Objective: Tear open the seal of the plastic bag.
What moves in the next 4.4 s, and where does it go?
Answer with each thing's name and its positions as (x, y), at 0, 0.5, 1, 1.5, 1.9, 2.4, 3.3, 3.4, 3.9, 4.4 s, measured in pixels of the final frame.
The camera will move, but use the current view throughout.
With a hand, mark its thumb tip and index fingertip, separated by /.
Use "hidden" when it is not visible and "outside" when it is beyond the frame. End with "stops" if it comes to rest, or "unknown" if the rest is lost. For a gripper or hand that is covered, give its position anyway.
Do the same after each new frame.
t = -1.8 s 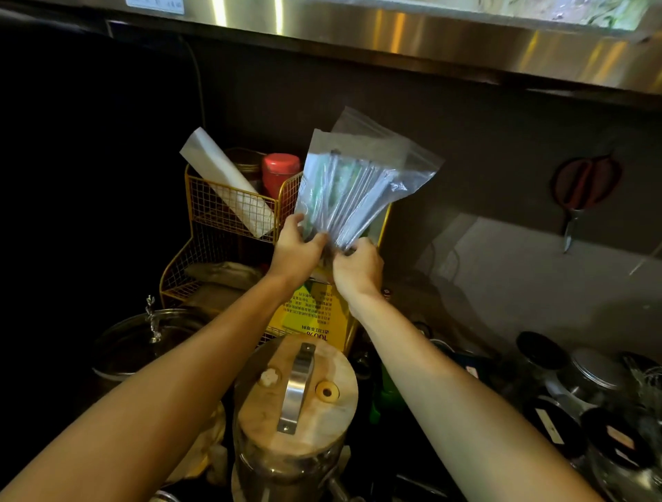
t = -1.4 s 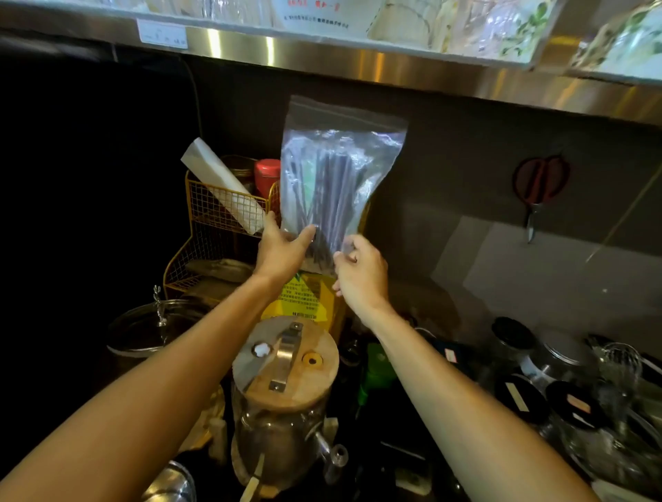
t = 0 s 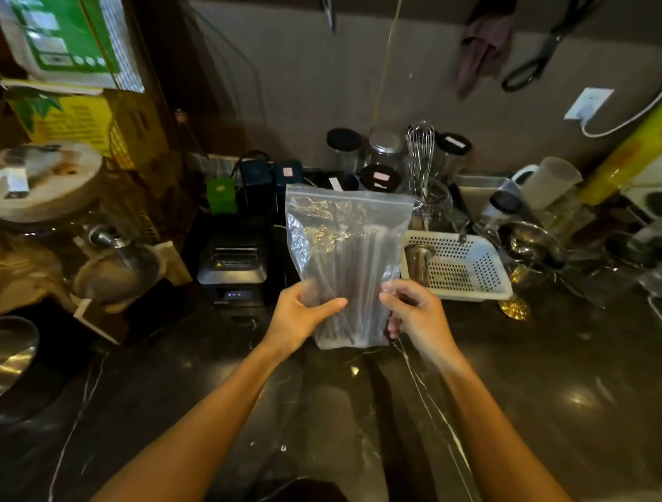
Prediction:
clear plastic zip bag: (349, 265) (360, 307) (356, 309) (368, 316) (388, 325) (394, 332) (380, 332) (378, 332) (379, 318) (375, 315)
bunch of wrapped brown straws: (350, 285) (358, 320) (359, 316) (372, 324) hidden hidden hidden hidden hidden (381, 295)
left hand: (340, 303)/(338, 287) (337, 329)/(329, 309) (342, 304)/(344, 291) (367, 308)/(375, 295) (399, 301)/(405, 291) (401, 301)/(403, 301) (381, 300)/(388, 306) (379, 299)/(386, 304) (384, 297)/(381, 299) (350, 272)/(346, 281)
right hand: (383, 296)/(381, 290) (385, 333)/(388, 333) (404, 296)/(411, 296) (393, 270)/(385, 284) (406, 286)/(400, 297) (400, 288)/(399, 310) (391, 292)/(396, 306) (392, 291)/(396, 304) (395, 298)/(401, 316) (418, 296)/(421, 315)

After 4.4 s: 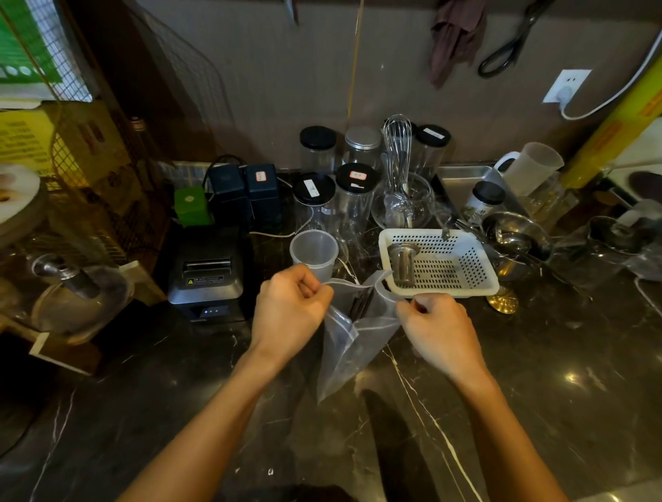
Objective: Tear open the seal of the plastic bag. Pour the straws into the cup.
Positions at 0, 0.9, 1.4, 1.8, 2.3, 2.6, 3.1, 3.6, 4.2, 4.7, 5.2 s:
clear plastic zip bag: (354, 331) (344, 320) (349, 305) (345, 301) (352, 288) (356, 274) (378, 253) (383, 254) (389, 270) (394, 269) (401, 263)
bunch of wrapped brown straws: (359, 308) (353, 305) (363, 304) (357, 316) (359, 316) (366, 303) (385, 286) (395, 281) (406, 293) (418, 284) (420, 271)
translucent plastic cup: (314, 256) (314, 256) (314, 256) (314, 256) (314, 256) (314, 256) (314, 256) (311, 254) (324, 296) (329, 312) (325, 317)
left hand: (324, 287)/(320, 297) (301, 279)/(310, 274) (359, 361)/(327, 273) (340, 327)/(339, 303) (341, 290)/(345, 273) (338, 271)/(346, 258) (337, 243)/(347, 249) (309, 252)/(312, 266) (324, 304)/(328, 320) (327, 306)/(325, 328) (321, 257)/(320, 252)
right hand: (398, 307)/(403, 326) (400, 289)/(402, 300) (385, 284)/(388, 295) (388, 283)/(386, 305) (356, 343)/(370, 330) (391, 320)/(383, 318) (417, 300)/(411, 292) (423, 295)/(416, 288) (442, 304)/(435, 290) (455, 290)/(450, 282) (463, 265)/(459, 257)

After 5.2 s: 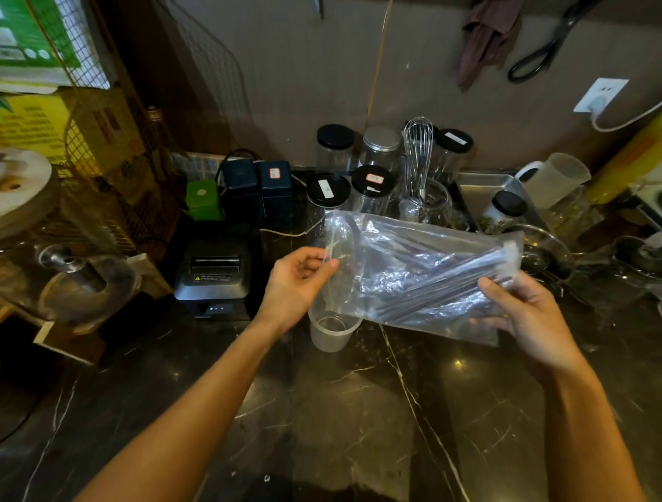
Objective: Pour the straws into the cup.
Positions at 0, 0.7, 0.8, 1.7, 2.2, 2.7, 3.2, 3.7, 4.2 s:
clear plastic zip bag: (416, 276) (377, 250) (374, 247) (350, 230) (353, 217) (359, 202) (361, 188) (348, 187) (371, 144)
bunch of wrapped brown straws: (434, 285) (397, 264) (393, 262) (363, 259) (348, 279) (334, 299) stops
left hand: (333, 263)/(332, 258) (306, 284)/(311, 288) (306, 287)/(312, 292) (296, 295)/(305, 303) (296, 285)/(304, 290) (298, 281)/(306, 285) (294, 268)/(302, 273) (288, 267)/(297, 273) (286, 245)/(296, 246)
right hand: (483, 284)/(478, 274) (443, 217)/(441, 214) (436, 211)/(434, 209) (390, 168)/(376, 164) (403, 154)/(390, 157) (413, 132)/(400, 133) (419, 109)/(407, 111) (400, 98)/(388, 99) (458, 44)/(442, 53)

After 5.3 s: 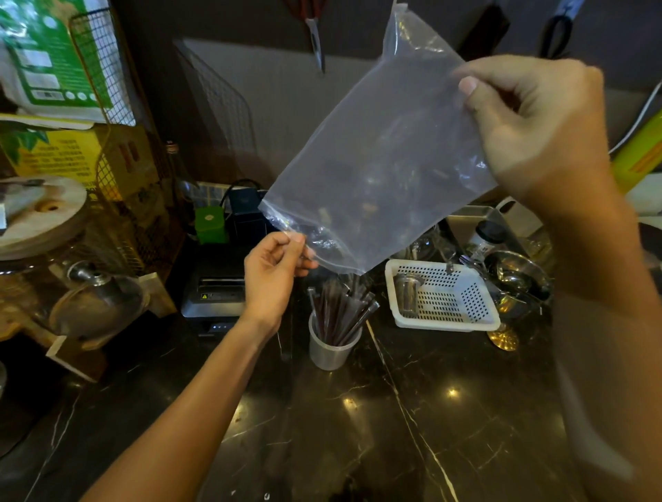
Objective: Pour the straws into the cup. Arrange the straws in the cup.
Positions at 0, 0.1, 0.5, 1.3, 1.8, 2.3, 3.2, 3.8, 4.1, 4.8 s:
clear plastic zip bag: (383, 153) (384, 150) (392, 138) (414, 145) (511, 319) (486, 400) (479, 407) stops
translucent plastic cup: (333, 343) (333, 343) (333, 343) (333, 343) (333, 343) (333, 343) (333, 343) (322, 334) (317, 336) (311, 341)
single wrapped brown straw: hidden hidden hidden (295, 336) (295, 336) (295, 336) (295, 336) (271, 318) (270, 310) hidden
left hand: (298, 242)/(306, 244) (297, 240)/(306, 241) (292, 226)/(299, 226) (305, 218)/(312, 220) (420, 292)/(420, 295) (425, 365)/(422, 371) (338, 373)/(339, 379) (297, 343)/(295, 333) (286, 333)/(281, 327) (320, 320)/(320, 315)
right hand: (475, 74)/(453, 81) (486, 66)/(459, 73) (503, 53)/(481, 53) (534, 70)/(507, 76) (614, 315)/(603, 317) (564, 408)/(557, 413) (382, 344)/(386, 332) (325, 352)/(337, 318) (323, 354)/(331, 322) (326, 344)/(329, 317)

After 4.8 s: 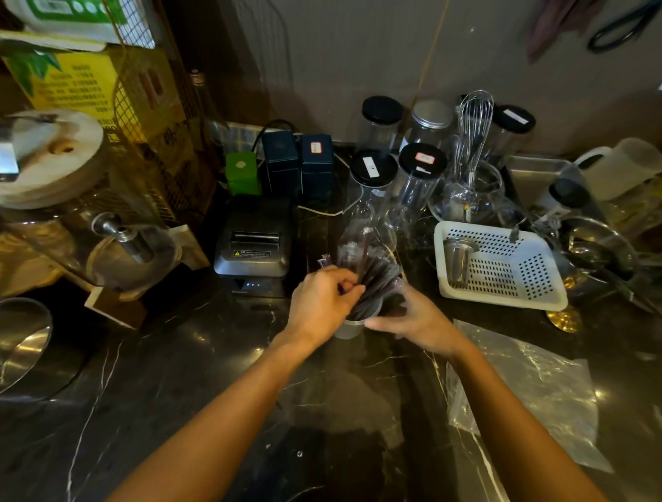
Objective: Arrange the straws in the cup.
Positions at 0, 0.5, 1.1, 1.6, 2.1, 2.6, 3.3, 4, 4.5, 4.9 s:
bunch of wrapped brown straws: (367, 282) (356, 281) (355, 282) (353, 276) (354, 279) (353, 288) stops
left hand: (363, 290)/(363, 284) (339, 285)/(318, 271) (348, 267)/(342, 277) (339, 281)/(343, 270) (341, 282)/(345, 267) (338, 285)/(341, 289) (342, 277)/(350, 273) (341, 281)/(347, 271) (342, 283)/(345, 261) (339, 280)/(328, 244)
right hand: (368, 317)/(373, 287) (371, 288)/(378, 263) (357, 268)/(355, 269) (362, 278)/(371, 252) (362, 294)/(373, 268) (363, 278)/(351, 269) (351, 280)/(354, 275) (367, 274)/(369, 275) (373, 278)/(374, 286) (372, 278)/(373, 279)

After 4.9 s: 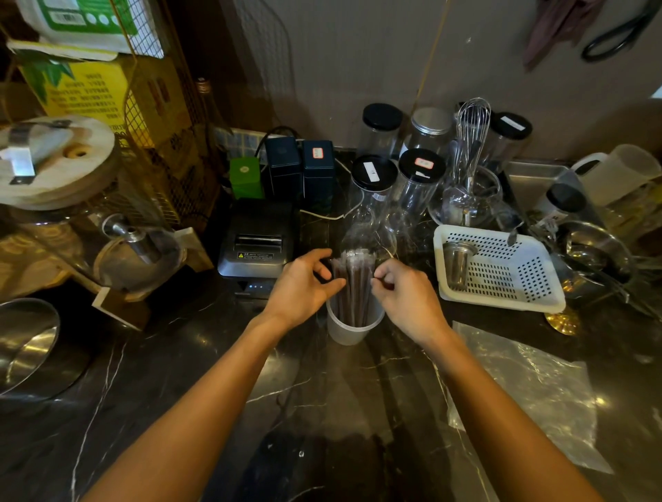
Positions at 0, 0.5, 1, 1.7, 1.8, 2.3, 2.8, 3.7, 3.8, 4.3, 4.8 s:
single wrapped brown straw: hidden hidden hidden hidden hidden (374, 297) (382, 262) (364, 288) hidden hidden hidden
left hand: (340, 281)/(330, 246) (352, 274)/(341, 239) (361, 259)/(364, 249) (359, 262)/(364, 249) (360, 262)/(363, 248) (364, 264)/(359, 232) (366, 280)/(375, 240) (364, 283)/(355, 285) (354, 279)/(341, 280) (346, 287)/(337, 274) (331, 295)/(330, 291)
right hand: (373, 280)/(373, 280) (370, 285)/(372, 288) (375, 280)/(369, 273) (368, 276)/(369, 278) (372, 277)/(371, 282) (382, 271)/(381, 279) (428, 210)/(419, 216) (364, 270)/(366, 277) (364, 276)/(366, 284) (369, 288)/(382, 284) (382, 292)/(379, 294)

